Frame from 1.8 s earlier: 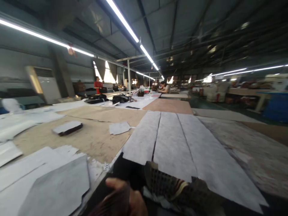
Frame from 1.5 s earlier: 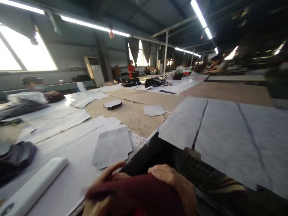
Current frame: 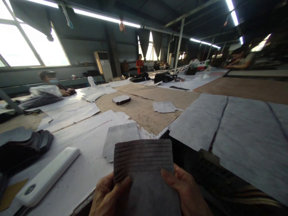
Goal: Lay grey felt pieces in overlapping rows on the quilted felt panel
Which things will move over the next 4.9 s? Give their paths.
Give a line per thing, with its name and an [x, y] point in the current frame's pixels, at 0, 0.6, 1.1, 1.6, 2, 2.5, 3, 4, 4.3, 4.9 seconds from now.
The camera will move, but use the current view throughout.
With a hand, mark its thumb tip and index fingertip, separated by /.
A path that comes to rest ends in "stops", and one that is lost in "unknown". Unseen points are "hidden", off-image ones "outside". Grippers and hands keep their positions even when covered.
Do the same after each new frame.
fanned stack of grey felt pieces with maroon backing: [146, 180] [147, 188] [150, 190] [149, 189] [149, 184] [147, 187] [145, 186] [149, 172] [148, 174] [152, 171]
left hand: [129, 176]/[132, 176] [134, 177]/[137, 174] [138, 178]/[140, 172] [140, 184]/[141, 176] [136, 176]/[138, 175] [139, 176]/[142, 173] [139, 178]/[142, 175] [139, 174]/[139, 174] [138, 173]/[140, 174] [139, 171]/[141, 166]
right hand: [163, 168]/[156, 163] [164, 174]/[161, 171] [166, 175]/[164, 172] [162, 173]/[161, 170] [160, 171]/[159, 171] [165, 178]/[163, 170] [166, 186]/[159, 174] [164, 165]/[159, 160] [163, 169]/[159, 162] [166, 167]/[163, 160]

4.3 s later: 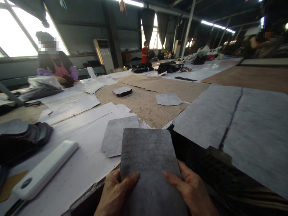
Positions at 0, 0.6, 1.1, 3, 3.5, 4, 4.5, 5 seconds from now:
fanned stack of grey felt pieces with maroon backing: [150, 172] [154, 170] [153, 163] hidden hidden outside outside outside
left hand: [139, 171]/[140, 171] [139, 170]/[142, 163] [139, 169]/[142, 164] unknown
right hand: [166, 168]/[162, 159] [170, 166]/[166, 157] [173, 164]/[167, 157] unknown

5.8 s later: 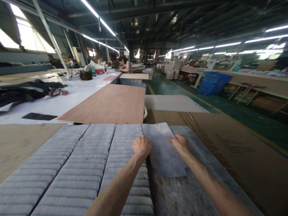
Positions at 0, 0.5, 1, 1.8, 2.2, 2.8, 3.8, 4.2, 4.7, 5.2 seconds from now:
right hand: [170, 138]/[170, 140] [170, 138]/[170, 141] [169, 138]/[172, 140] [158, 150]/[161, 140] [158, 150]/[161, 140] [163, 145]/[165, 138] [171, 140]/[174, 142] [171, 140]/[174, 142] [169, 137]/[170, 137] [170, 139]/[173, 142]

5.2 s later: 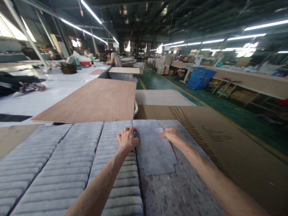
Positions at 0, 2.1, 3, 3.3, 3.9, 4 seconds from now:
fanned stack of grey felt pieces with maroon backing: [153, 146] hidden [150, 137] stops
bunch of notched grey felt pieces: hidden outside hidden outside [156, 171] [157, 164]
right hand: [160, 133]/[164, 136] outside unknown

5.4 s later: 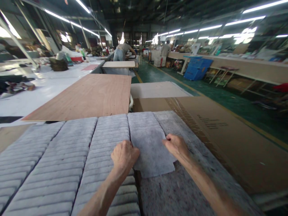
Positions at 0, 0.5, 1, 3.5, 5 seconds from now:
left hand: [132, 148]/[133, 151] [130, 144]/[126, 142] [136, 160]/[139, 147] unknown
right hand: [164, 140]/[165, 143] [162, 141]/[164, 134] [148, 155]/[147, 141] unknown

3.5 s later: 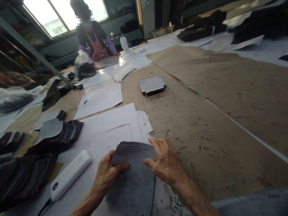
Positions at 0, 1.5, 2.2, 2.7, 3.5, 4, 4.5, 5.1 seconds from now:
stack of notched grey felt pieces: [132, 179] [167, 158] [171, 153] [170, 154] stops
left hand: [127, 163]/[122, 155] [159, 140]/[158, 133] [160, 138]/[158, 132] [158, 138]/[157, 133] [151, 138]/[152, 130] [152, 138]/[149, 140] [150, 139]/[149, 137] [147, 140]/[149, 133]
right hand: [148, 157]/[148, 139] [188, 148]/[188, 146] [188, 142]/[185, 138] [186, 142]/[184, 139] [190, 147]/[187, 141] [193, 148]/[192, 153] [190, 147]/[192, 154] [192, 145]/[191, 141]

